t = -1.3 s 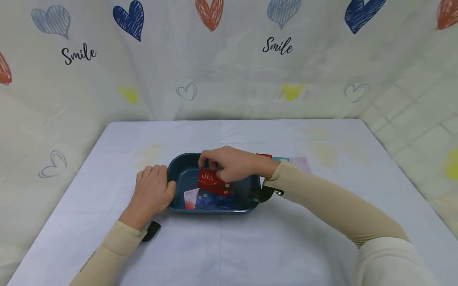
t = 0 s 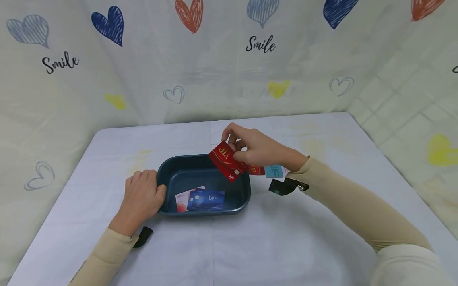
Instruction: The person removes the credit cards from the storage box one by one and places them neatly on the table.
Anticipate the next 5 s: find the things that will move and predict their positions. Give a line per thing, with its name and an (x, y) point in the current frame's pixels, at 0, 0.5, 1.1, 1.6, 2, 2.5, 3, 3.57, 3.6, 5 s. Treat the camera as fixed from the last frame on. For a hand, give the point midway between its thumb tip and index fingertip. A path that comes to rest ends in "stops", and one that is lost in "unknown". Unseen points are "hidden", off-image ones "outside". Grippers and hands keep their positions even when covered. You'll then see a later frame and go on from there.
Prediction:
red VIP card: (228, 162) (244, 152) (262, 146) (278, 147) (291, 148) (300, 149) (306, 151) (309, 153) (309, 153) (309, 162)
right hand: (235, 149) (254, 139) (274, 135) (291, 135) (304, 137) (313, 138) (320, 141) (323, 145) (322, 145) (319, 154)

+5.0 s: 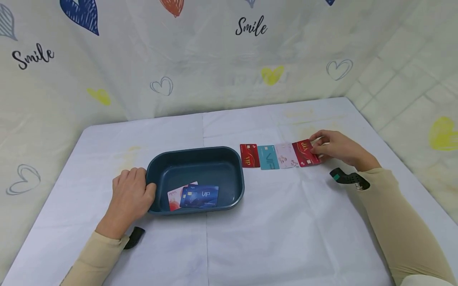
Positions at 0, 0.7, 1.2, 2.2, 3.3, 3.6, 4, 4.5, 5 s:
right hand: (317, 145) (319, 144) (316, 141) (275, 136) (218, 153) (205, 155) (192, 159) (185, 165) (186, 172)

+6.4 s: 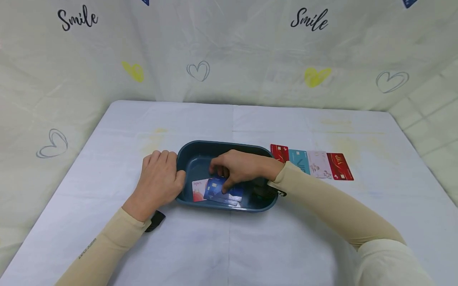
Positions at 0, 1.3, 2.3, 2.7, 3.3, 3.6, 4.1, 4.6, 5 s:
blue VIP card: (223, 190) (227, 189) (234, 188) (238, 185) (251, 177) (255, 172) (265, 167) (274, 164) (287, 162)
right hand: (222, 183) (221, 180) (231, 177) (237, 174) (252, 162) (260, 156) (272, 151) (287, 148) (301, 147)

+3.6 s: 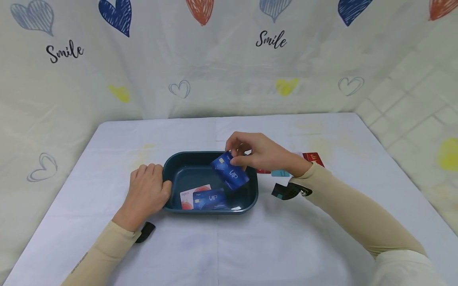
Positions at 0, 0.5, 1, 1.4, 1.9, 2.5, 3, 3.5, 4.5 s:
blue VIP card: (230, 171) (239, 166) (249, 163) (260, 160) (271, 163) (275, 169) (271, 179) (269, 181) (269, 189)
right hand: (235, 157) (246, 152) (258, 148) (272, 146) (284, 150) (286, 158) (281, 167) (279, 172) (278, 176)

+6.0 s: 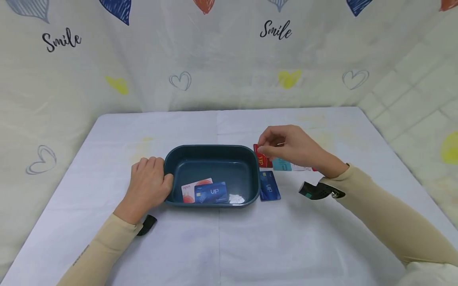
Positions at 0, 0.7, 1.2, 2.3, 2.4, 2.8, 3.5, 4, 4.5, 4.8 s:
right hand: (266, 150) (236, 148) (218, 154) (208, 166) (207, 168) (205, 171) (206, 182) (210, 189) stops

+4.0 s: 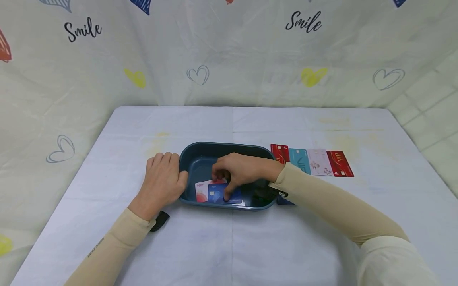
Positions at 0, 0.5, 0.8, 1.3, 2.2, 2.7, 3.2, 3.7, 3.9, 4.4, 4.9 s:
blue VIP card: (225, 193) (224, 190) (224, 191) (223, 191) (226, 191) (229, 191) (232, 192) (235, 190) (235, 186) (244, 180) (259, 171)
right hand: (225, 190) (226, 188) (226, 187) (226, 191) (226, 184) (227, 183) (230, 185) (235, 182) (237, 178) (248, 173) (268, 162)

